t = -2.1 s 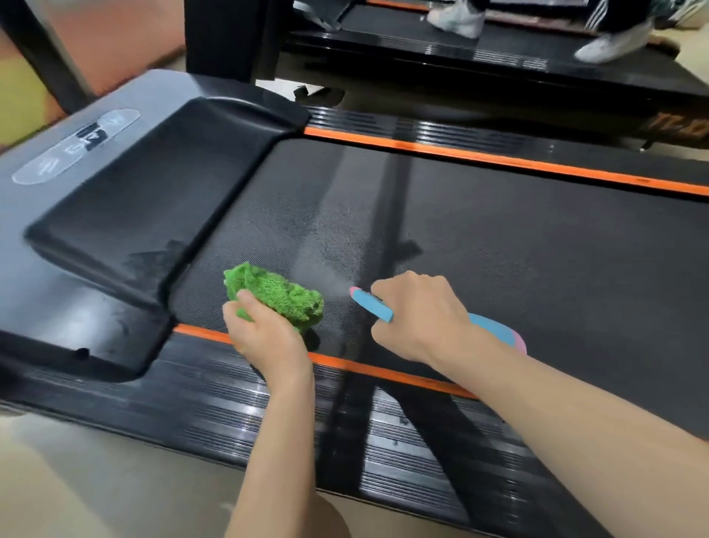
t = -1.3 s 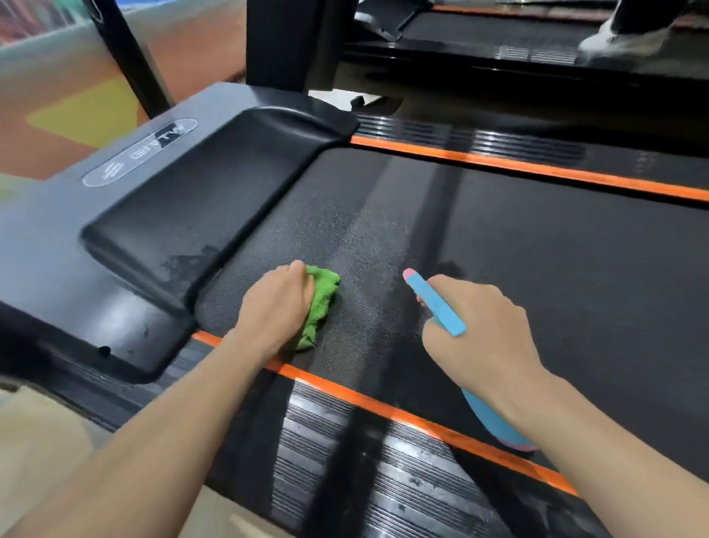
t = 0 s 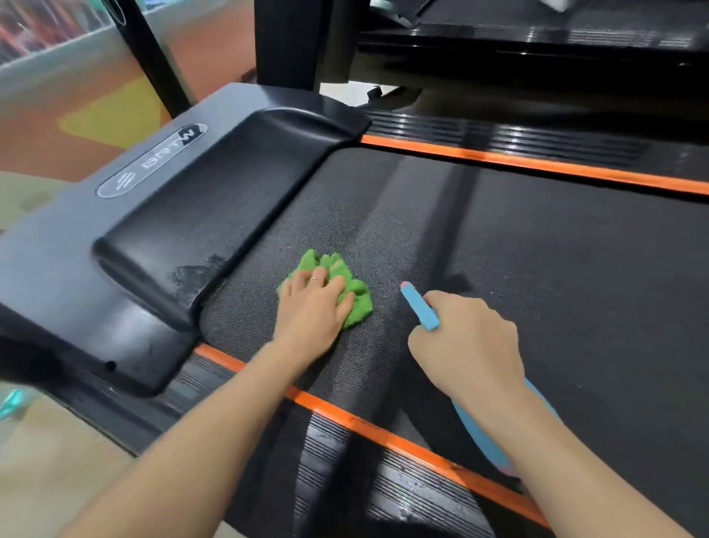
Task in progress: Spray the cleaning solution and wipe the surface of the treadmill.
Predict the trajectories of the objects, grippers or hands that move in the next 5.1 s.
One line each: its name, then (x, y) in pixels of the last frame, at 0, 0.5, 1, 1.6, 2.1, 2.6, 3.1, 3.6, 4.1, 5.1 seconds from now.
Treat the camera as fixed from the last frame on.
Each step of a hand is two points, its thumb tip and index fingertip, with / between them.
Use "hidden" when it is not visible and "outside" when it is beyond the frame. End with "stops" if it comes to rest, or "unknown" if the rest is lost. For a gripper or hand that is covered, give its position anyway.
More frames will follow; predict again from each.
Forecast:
green cleaning cloth: (332, 284) (390, 325) (286, 253) (446, 333) (502, 344) (554, 358) (556, 348) (554, 343) (626, 392) outside
blue and pink spray bottle: (471, 399) (466, 397) (455, 392) (608, 390) (633, 395) outside outside outside outside outside
left hand: (352, 294)/(336, 298) (394, 332)/(373, 325) (282, 250)/(267, 260) (435, 320)/(415, 324) (490, 330)/(466, 332) (543, 350)/(520, 346) (552, 338)/(523, 339) (555, 340)/(522, 342) (615, 381)/(581, 381) outside
right hand: (430, 324)/(437, 327) (429, 322)/(434, 323) (410, 320)/(416, 325) (591, 329)/(568, 313) (621, 342)/(594, 309) outside/(704, 351) outside outside outside outside

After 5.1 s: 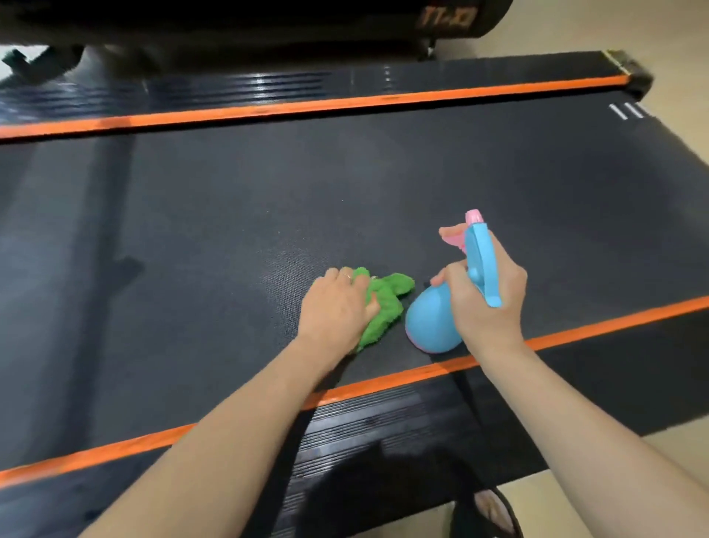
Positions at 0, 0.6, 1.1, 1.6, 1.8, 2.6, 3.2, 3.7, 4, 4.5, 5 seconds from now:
green cleaning cloth: (381, 302) (398, 284) (365, 284) (278, 282) (275, 297) (370, 288) (389, 288) (442, 298) (441, 296) (489, 310) (521, 310)
blue and pink spray bottle: (449, 295) (468, 298) (616, 273) (604, 305) (580, 329) (639, 321) outside (667, 335) (628, 293) (615, 284) (652, 278)
left hand: (368, 294)/(353, 290) (390, 273)/(368, 280) (351, 273)/(346, 292) (284, 249)/(288, 267) (270, 273)/(281, 287) (359, 265)/(374, 284) (373, 262)/(387, 287) (442, 290)/(420, 290) (443, 295)/(416, 286) (492, 313)/(474, 305) (528, 308)/(511, 306)
right hand: (457, 270)/(444, 239) (469, 268)/(455, 231) (542, 275)/(542, 270) (512, 308)/(514, 301) (487, 327)/(490, 323) (550, 307)/(564, 306) (606, 348)/(622, 349) (616, 289)/(610, 283) (633, 246)/(616, 232) (613, 245)/(606, 226) (656, 245)/(646, 224)

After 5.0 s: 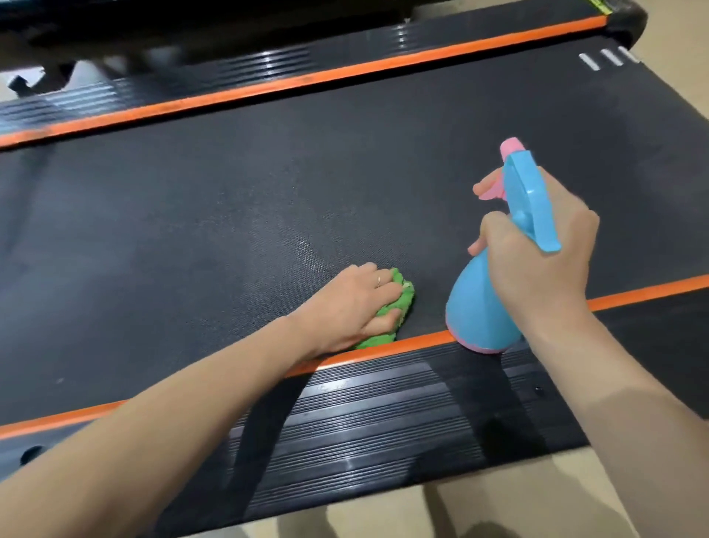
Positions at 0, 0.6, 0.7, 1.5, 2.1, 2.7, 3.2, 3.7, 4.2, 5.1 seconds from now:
green cleaning cloth: (393, 307) (405, 305) (350, 319) (427, 300) (389, 271) (397, 262) (429, 290) (452, 295) (372, 295) (278, 291)
blue and pink spray bottle: (495, 268) (529, 277) (531, 279) (509, 277) (431, 273) (432, 270) (484, 260) (574, 272) (641, 376) (602, 416)
left hand: (399, 306)/(384, 303) (400, 317)/(386, 310) (351, 321)/(339, 315) (425, 288)/(407, 286) (383, 266)/(369, 269) (400, 256)/(389, 254) (425, 289)/(413, 283) (442, 305)/(425, 307) (370, 289)/(350, 292) (257, 267)/(256, 294)
right hand: (498, 226)/(485, 199) (524, 234)/(512, 205) (524, 238)/(509, 207) (503, 238)/(490, 207) (421, 235)/(405, 211) (425, 230)/(411, 208) (479, 219)/(461, 197) (573, 223)/(552, 200) (586, 323)/(572, 312) (522, 340)/(532, 343)

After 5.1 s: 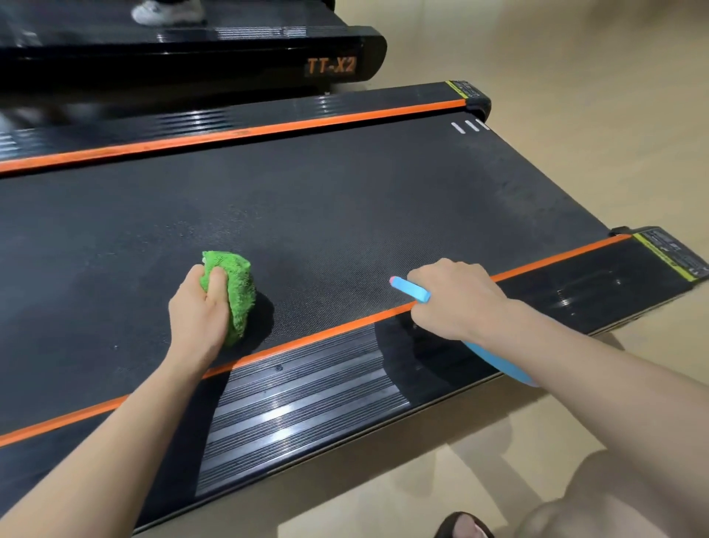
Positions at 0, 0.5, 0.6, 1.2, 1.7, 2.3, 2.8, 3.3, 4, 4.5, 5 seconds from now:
green cleaning cloth: (233, 291) (305, 295) (339, 289) (399, 278) (396, 276) (397, 280) (392, 284) (397, 283) (489, 262) (512, 245) (475, 259)
blue and pink spray bottle: (479, 341) (575, 335) (581, 332) (521, 204) (480, 220) (526, 247) (517, 237) (527, 226) (587, 220) stops
left hand: (213, 269)/(212, 295) (293, 278)/(282, 301) (328, 273)/(316, 294) (390, 268)/(382, 277) (391, 270)/(381, 280) (383, 265)/(375, 284) (389, 273)/(369, 291) (397, 274)/(379, 285) (496, 248)/(479, 247) (512, 248)/(498, 250) (479, 252)/(465, 255)
right hand: (425, 301)/(430, 299) (520, 282)/(521, 281) (525, 276)/(525, 276) (516, 174)/(503, 163) (478, 201)/(468, 172) (534, 222)/(546, 181) (517, 211)/(513, 188) (528, 203)/(515, 180) (581, 203)/(581, 171) (582, 205)/(576, 177) (584, 201)/(575, 179)

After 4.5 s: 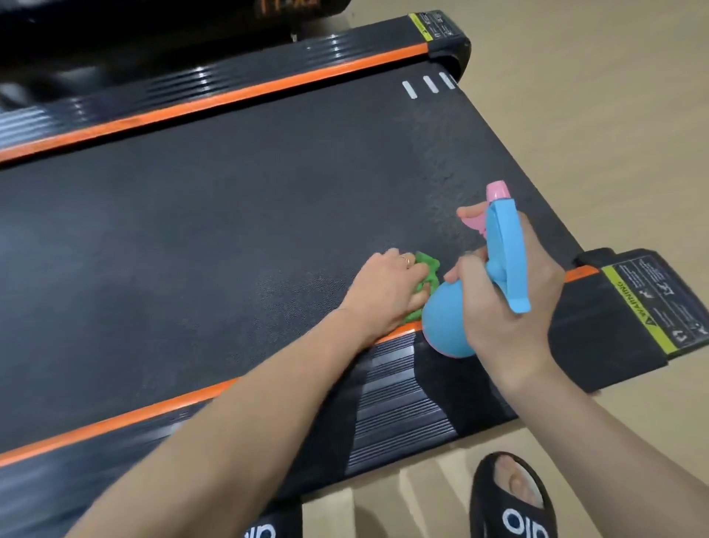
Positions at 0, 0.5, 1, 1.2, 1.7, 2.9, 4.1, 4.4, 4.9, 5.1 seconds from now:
green cleaning cloth: (422, 281) (361, 303) (336, 318) (432, 277) (388, 304) (371, 294) stops
blue and pink spray bottle: (471, 288) (471, 289) (474, 290) (475, 292) (486, 289) (604, 389) (626, 402) (654, 381) (644, 411) (631, 400)
left hand: (419, 287)/(406, 284) (365, 296)/(351, 297) (338, 305)/(323, 308) (436, 276)/(420, 275) (395, 297)/(383, 293) (358, 295)/(348, 300) (367, 288)/(356, 302) (362, 300)/(359, 305) (363, 297)/(359, 297) (351, 312)/(353, 294)
right hand: (471, 261)/(471, 213) (473, 257)/(467, 217) (477, 259)/(469, 211) (480, 260)/(469, 215) (492, 258)/(479, 212) (552, 314)/(561, 314) (551, 323)/(552, 325) (588, 300)/(590, 299) (560, 318)/(564, 324) (558, 317)/(560, 319)

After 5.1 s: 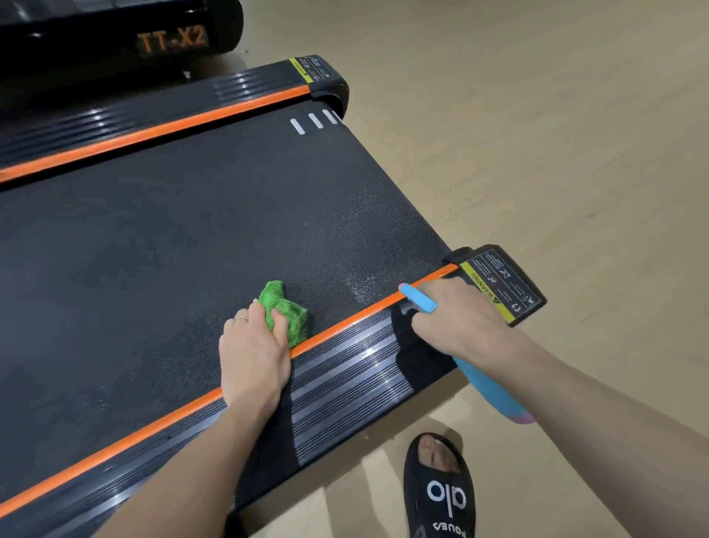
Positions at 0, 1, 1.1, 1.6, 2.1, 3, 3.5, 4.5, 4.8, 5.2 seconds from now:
green cleaning cloth: (284, 313) (288, 315) (299, 311) (405, 257) (408, 272) (421, 259) (390, 277) (402, 250) stops
blue and pink spray bottle: (476, 364) (454, 286) (457, 274) (449, 245) (461, 265) (463, 278) (465, 274) (402, 132) (380, 144) (386, 139)
left hand: (262, 337)/(263, 320) (266, 335)/(269, 332) (293, 313)/(287, 324) (406, 246)/(393, 249) (408, 258)/(395, 258) (416, 264)/(403, 263) (386, 273)/(371, 280) (392, 244)/(380, 250) (392, 246)/(381, 252) (387, 237)/(379, 247)
right hand: (422, 310)/(425, 312) (456, 259)/(449, 226) (458, 248)/(450, 210) (453, 222)/(450, 188) (465, 244)/(460, 207) (475, 251)/(476, 217) (477, 246)/(478, 215) (392, 129)/(371, 116) (371, 142)/(348, 132) (382, 140)/(358, 135)

